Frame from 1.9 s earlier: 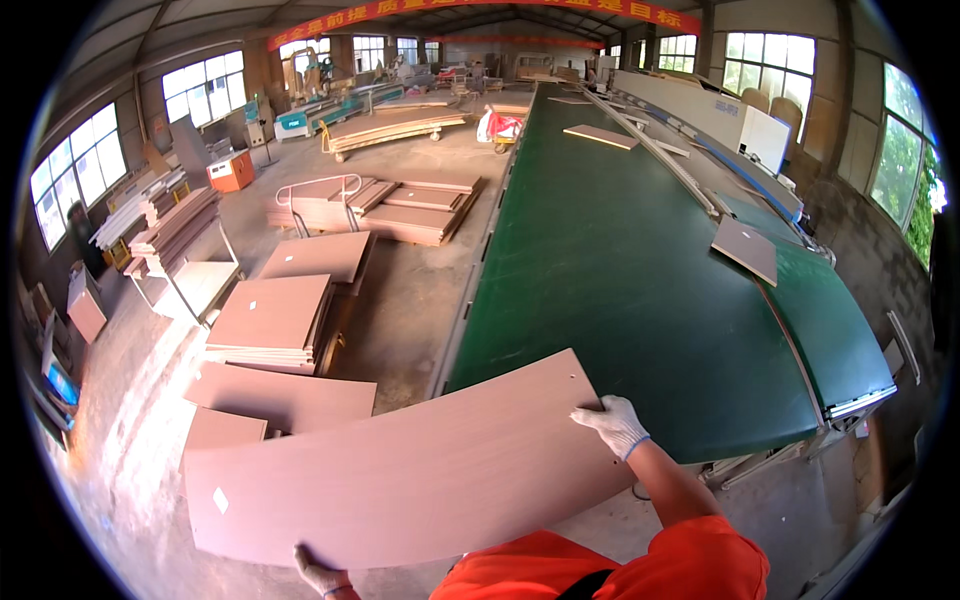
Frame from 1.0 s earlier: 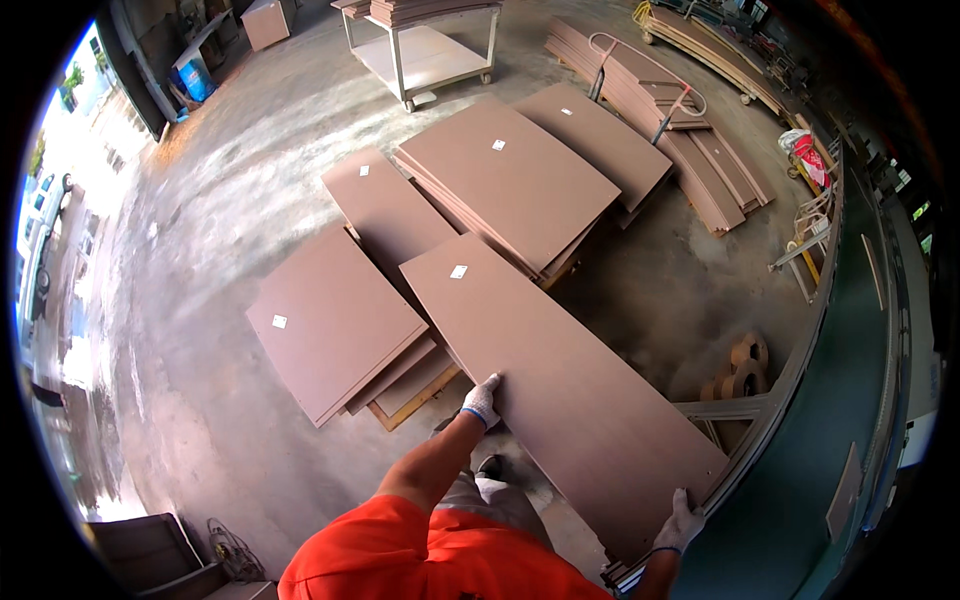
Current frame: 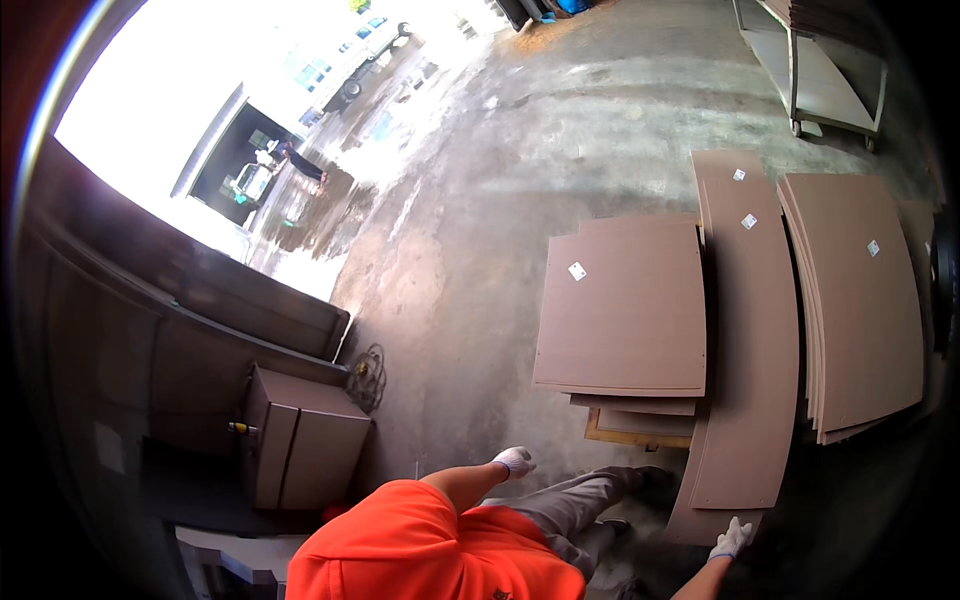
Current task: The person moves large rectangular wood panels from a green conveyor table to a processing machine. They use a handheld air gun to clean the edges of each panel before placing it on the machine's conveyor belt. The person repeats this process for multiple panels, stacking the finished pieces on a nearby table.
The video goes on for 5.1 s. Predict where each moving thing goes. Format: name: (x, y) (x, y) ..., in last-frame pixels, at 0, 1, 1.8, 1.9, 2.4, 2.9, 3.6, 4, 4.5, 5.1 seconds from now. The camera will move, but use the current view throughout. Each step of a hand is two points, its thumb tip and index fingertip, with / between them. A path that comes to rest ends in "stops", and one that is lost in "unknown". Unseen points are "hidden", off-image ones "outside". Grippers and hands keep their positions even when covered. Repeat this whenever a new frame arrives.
left hand: (533, 466)/(528, 460) (586, 524)/(592, 518) outside outside outside outside outside unknown
right hand: (740, 518)/(749, 520) outside (355, 586)/(358, 582) (361, 589)/(364, 584) outside outside outside outside outside unknown

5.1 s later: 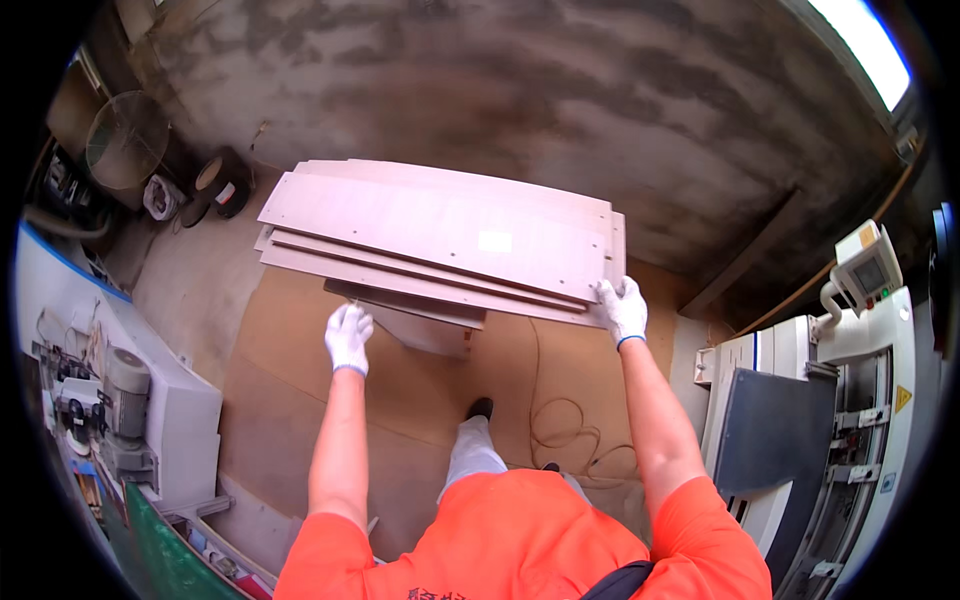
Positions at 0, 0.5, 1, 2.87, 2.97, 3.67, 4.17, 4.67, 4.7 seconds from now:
bundle of narrow wood panels: (442, 237) (437, 229) (441, 246) (436, 508) (423, 537) outside (371, 588) stops
left hand: (354, 306)/(353, 302) (369, 265)/(371, 269) (360, 278)/(362, 280) (502, 572)/(494, 565) (496, 589)/(491, 581) outside outside (476, 574)/(475, 578) (466, 567)/(467, 571)
right hand: (602, 286)/(629, 284) (590, 302)/(615, 308) (582, 312)/(606, 317) (500, 554)/(499, 545) (486, 574)/(488, 563) outside (452, 585)/(457, 580) (596, 348)/(581, 353) (593, 343)/(577, 346)

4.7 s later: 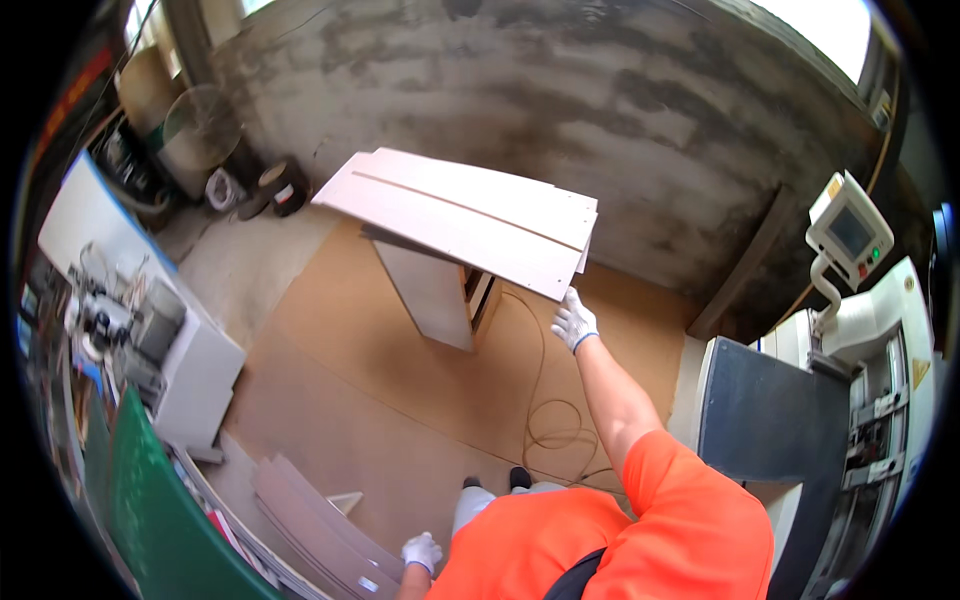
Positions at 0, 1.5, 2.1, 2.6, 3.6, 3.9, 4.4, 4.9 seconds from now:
grooved pinkish wood panel: (462, 214) (765, 458) (795, 458) stops
blue air gun with hose: hidden outside outside outside outside outside (726, 552) outside
left hand: (430, 532)/(431, 538) (649, 476)/(649, 478) (702, 515)/(721, 489) (710, 502)/(722, 484) (687, 503)/(698, 487) (660, 517)/(666, 503) (669, 555)/(667, 542) (628, 599)/(627, 596)
right hand: (566, 290)/(558, 303) (756, 499)/(761, 505) (775, 499)/(773, 502) (782, 493)/(781, 495) outside outside (677, 594)/(679, 586) outside

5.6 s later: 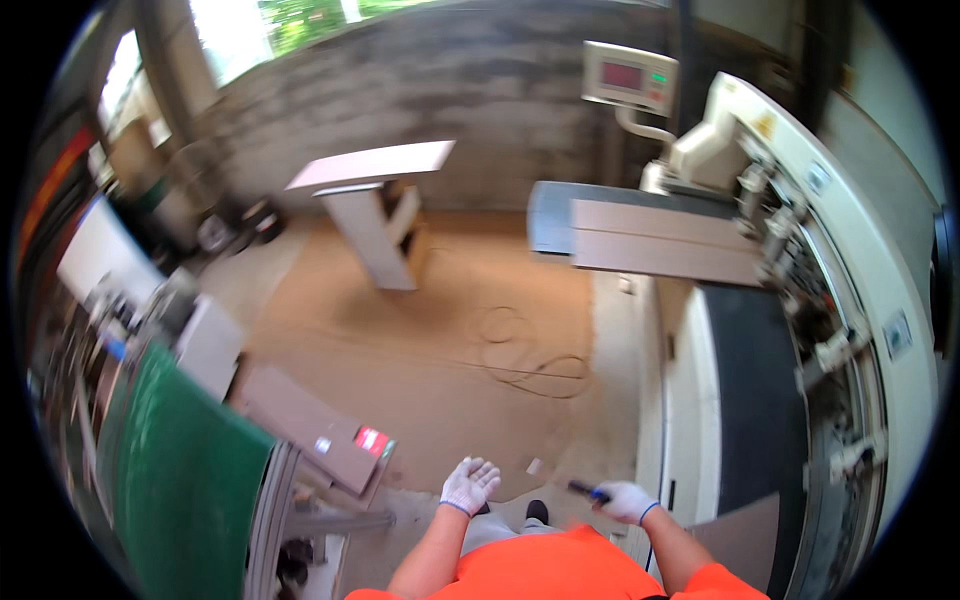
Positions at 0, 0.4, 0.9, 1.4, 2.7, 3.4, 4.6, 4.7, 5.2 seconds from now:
grooved pinkish wood panel: (665, 242) (665, 242) (665, 242) (665, 242) (665, 242) (665, 242) (548, 235) (542, 234) (605, 282)
blue air gun with hose: (591, 492) (487, 567) outside outside (670, 435) (695, 380) (616, 214) (599, 216) (594, 319)
left hand: (465, 459)/(479, 464) (380, 547)/(390, 546) outside outside (437, 481)/(437, 488) (553, 295)/(545, 299) (517, 245)/(514, 245) (514, 251)/(510, 251) (536, 307)/(537, 297)
right hand: (601, 506)/(600, 497) (533, 543)/(536, 532) outside outside (662, 440)/(655, 448) (678, 420)/(667, 433) (622, 274)/(628, 282) (604, 275)/(609, 285) (577, 377)/(582, 384)

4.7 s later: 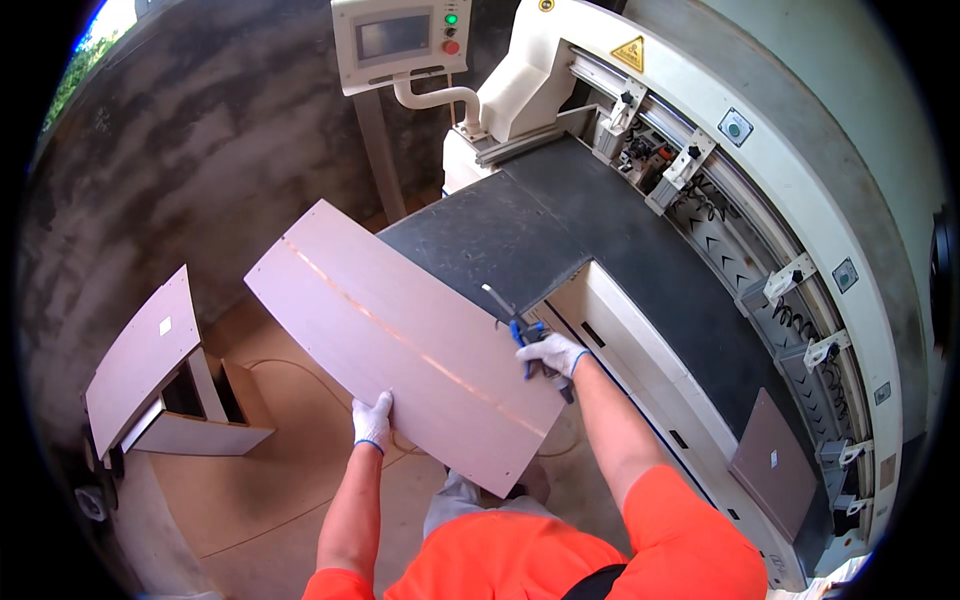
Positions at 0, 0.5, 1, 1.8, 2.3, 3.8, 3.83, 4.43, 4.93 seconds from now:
grooved pinkish wood panel: (402, 345) (541, 369) (542, 291) (544, 248) (550, 237) (533, 255) stops
blue air gun with hose: (525, 333) (603, 463) (529, 371) (589, 277) (677, 207) (596, 480) (600, 485) (626, 484) (590, 578)
left hand: (387, 391)/(375, 386) (481, 442)/(460, 421) (476, 438)/(440, 410) (488, 381)/(443, 359) (481, 377)/(439, 354) (477, 463)/(478, 461) (477, 475)/(479, 476) (560, 587)/(559, 582) outside
right hand: (523, 353)/(532, 355) (586, 473)/(590, 470) (513, 377)/(517, 380) (574, 275)/(577, 282) (665, 210)/(671, 220) (609, 497)/(608, 483) (612, 501)/(610, 487) (637, 494)/(640, 490) (610, 575)/(600, 570)

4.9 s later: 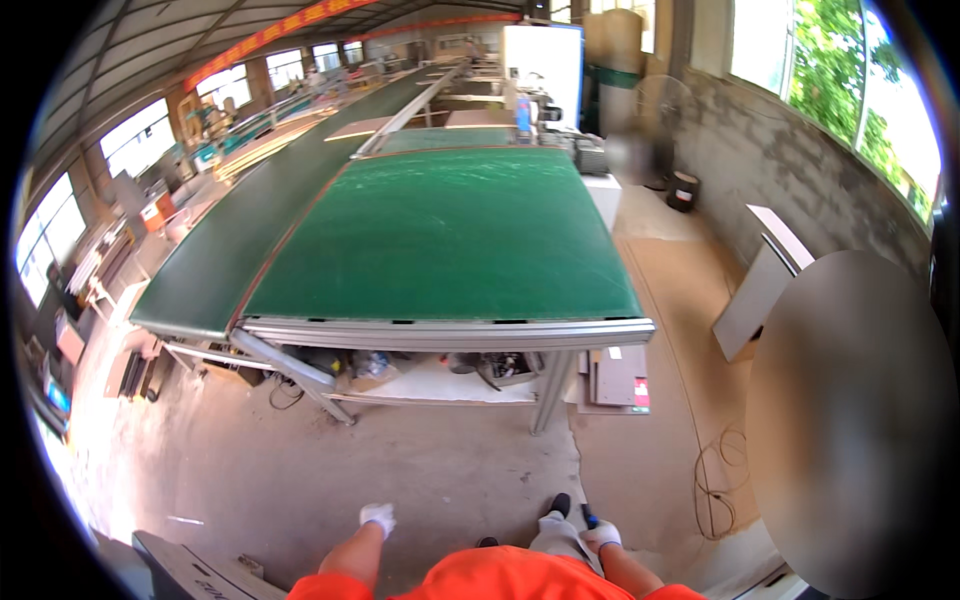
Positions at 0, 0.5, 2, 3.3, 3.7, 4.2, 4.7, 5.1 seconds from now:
blue air gun with hose: (591, 519) (473, 453) (463, 295) (475, 323) (474, 322) (459, 327) (663, 512) outside
left hand: (389, 524)/(385, 522) (373, 556)/(381, 561) (309, 343)/(297, 332) (309, 337)/(306, 323) (309, 339)/(307, 325) (322, 335)/(317, 322) (467, 444)/(473, 440) (534, 454)/(528, 453)
right hand: (576, 537)/(584, 533) (476, 467)/(491, 462) (452, 306)/(454, 312) (464, 327)/(466, 333) (462, 326)/(465, 332) (444, 333)/(445, 340) (650, 500)/(639, 508) outside

